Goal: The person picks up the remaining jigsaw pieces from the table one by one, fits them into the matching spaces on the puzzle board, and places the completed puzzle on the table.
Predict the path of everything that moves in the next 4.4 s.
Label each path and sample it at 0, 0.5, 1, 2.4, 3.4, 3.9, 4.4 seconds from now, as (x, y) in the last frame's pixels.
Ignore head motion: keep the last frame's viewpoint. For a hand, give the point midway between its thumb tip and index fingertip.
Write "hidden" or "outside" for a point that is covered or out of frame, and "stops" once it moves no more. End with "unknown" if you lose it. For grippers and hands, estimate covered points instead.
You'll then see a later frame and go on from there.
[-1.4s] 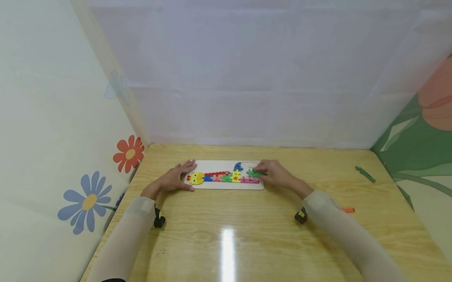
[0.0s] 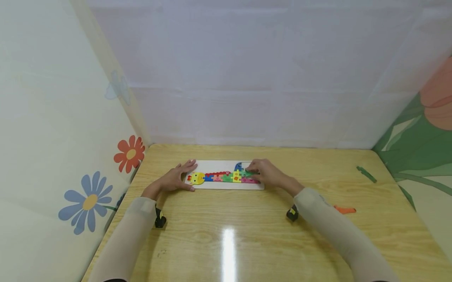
right hand: (240, 174) (240, 174) (240, 175) (241, 175) (250, 176) (258, 177) (265, 177)

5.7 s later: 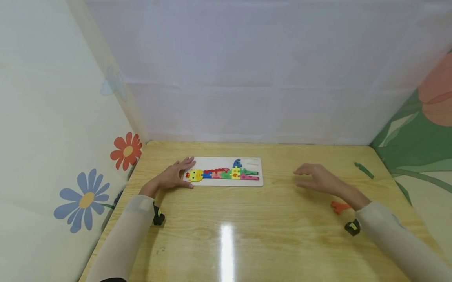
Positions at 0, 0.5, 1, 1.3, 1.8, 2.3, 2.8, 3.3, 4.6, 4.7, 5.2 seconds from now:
orange giraffe leg puzzle piece: (341, 207) (341, 207) (341, 207) (341, 207) (341, 207) (341, 207) (341, 207) (342, 207) (337, 203) (336, 203) (334, 199)
right hand: (288, 179) (297, 182) (307, 186) (312, 189) (319, 194) (326, 203) (329, 206) (328, 207) (325, 204) (324, 203) (322, 200)

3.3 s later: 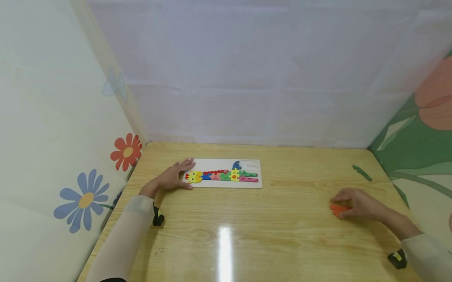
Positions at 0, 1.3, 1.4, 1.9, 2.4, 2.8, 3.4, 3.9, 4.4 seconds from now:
orange giraffe leg puzzle piece: (340, 209) (335, 205) (335, 205) (332, 201) (329, 197) (325, 194) (320, 190) (314, 186) (308, 182)
right hand: (327, 210) (323, 206) (323, 205) (320, 202) (317, 198) (313, 195) (308, 191) (303, 187) (296, 183)

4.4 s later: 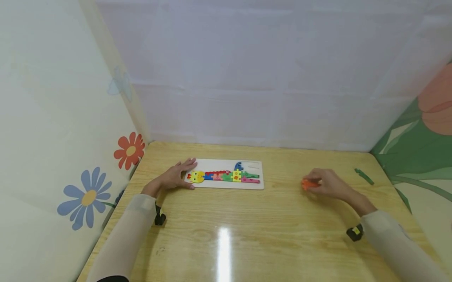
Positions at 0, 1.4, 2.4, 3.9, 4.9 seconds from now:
orange giraffe leg puzzle piece: (310, 184) (292, 180) (282, 176) (267, 169) (259, 167)
right hand: (298, 185) (280, 180) (270, 176) (256, 170) (248, 168)

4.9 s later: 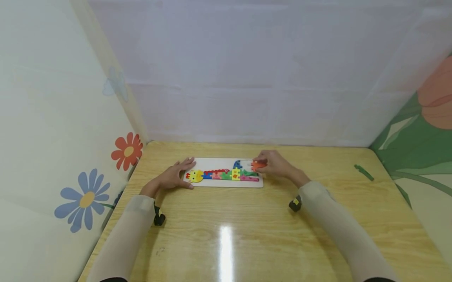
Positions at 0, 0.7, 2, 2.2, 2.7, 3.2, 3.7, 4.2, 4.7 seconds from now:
orange giraffe leg puzzle piece: (258, 165) (254, 166) (249, 165) stops
right hand: (247, 167) (242, 167) (236, 165) stops

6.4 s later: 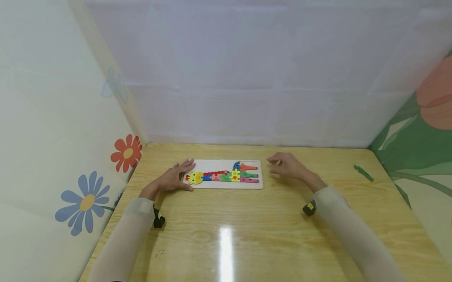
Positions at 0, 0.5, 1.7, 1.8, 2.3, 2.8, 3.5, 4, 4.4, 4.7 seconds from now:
right hand: (261, 166) (269, 167) (288, 168) (289, 168) (299, 168) (307, 167) (319, 167) (325, 167) (329, 168) (332, 169)

